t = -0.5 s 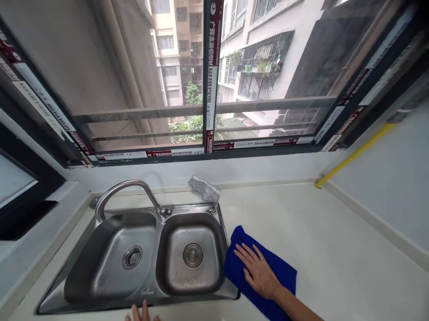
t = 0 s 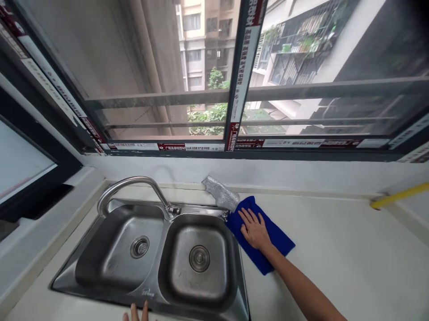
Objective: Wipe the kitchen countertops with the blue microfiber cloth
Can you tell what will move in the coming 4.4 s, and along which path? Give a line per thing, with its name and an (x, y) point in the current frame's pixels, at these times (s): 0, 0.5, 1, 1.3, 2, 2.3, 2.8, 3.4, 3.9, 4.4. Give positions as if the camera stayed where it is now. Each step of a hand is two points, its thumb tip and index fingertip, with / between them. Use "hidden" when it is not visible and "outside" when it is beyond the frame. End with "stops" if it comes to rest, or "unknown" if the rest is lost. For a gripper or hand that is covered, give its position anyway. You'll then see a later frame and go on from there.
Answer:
blue microfiber cloth: (259, 234) (254, 215) (257, 237) (261, 272) (266, 313) (263, 275) (255, 230) (255, 242) (270, 317) outside
right hand: (245, 225)/(239, 212) (237, 209)/(234, 201) (240, 234)/(234, 224) (244, 268)/(235, 262) outside/(245, 317) (250, 269)/(240, 265) (241, 223)/(234, 217) (241, 240)/(236, 235) (253, 310)/(243, 303) outside

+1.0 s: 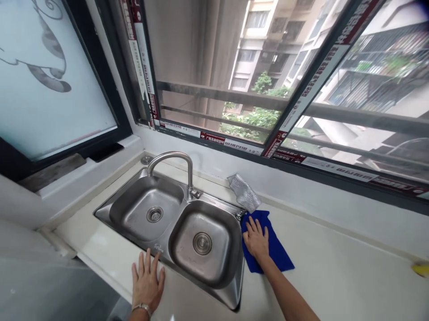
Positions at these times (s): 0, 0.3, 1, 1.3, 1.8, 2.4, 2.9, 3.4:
blue microfiber cloth: (265, 243) (260, 271) (255, 302) (262, 273) (265, 236) (262, 246) (258, 306) outside
right hand: (248, 233)/(245, 223) (244, 261)/(238, 254) (248, 307)/(235, 297) (251, 264)/(241, 258) (252, 225)/(247, 218) (248, 238)/(244, 233) (244, 295)/(236, 287) outside

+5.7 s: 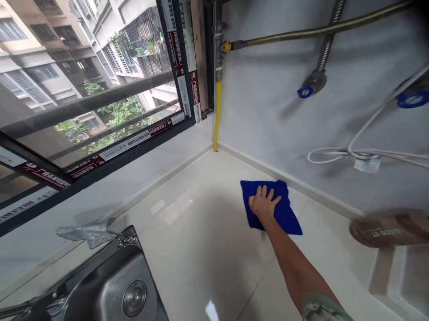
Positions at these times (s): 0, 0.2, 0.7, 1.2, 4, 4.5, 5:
blue microfiber cloth: (271, 206) (258, 208) (236, 255) outside outside outside (301, 320)
right hand: (255, 197)/(260, 188) (244, 202)/(246, 191) (222, 249)/(221, 230) outside outside outside (273, 291)/(287, 273)

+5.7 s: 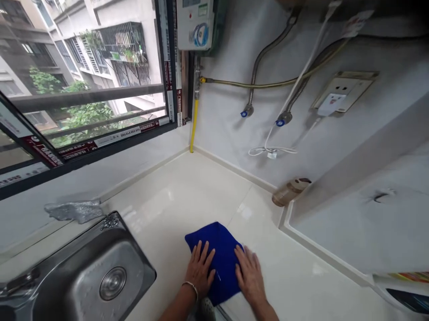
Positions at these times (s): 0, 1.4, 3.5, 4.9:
blue microfiber cloth: (217, 261) (210, 270) hidden (206, 241)
left hand: (210, 271)/(216, 251) (207, 233)/(207, 230) unknown

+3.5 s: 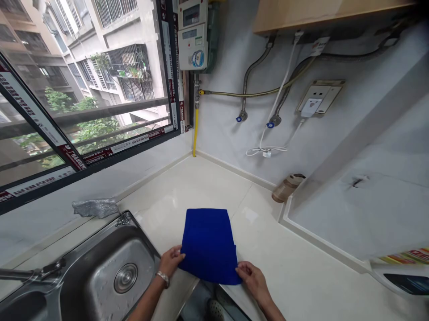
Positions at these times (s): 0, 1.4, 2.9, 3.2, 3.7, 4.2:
blue microfiber cloth: hidden (210, 232) (204, 233) (194, 222) (184, 191) (177, 189)

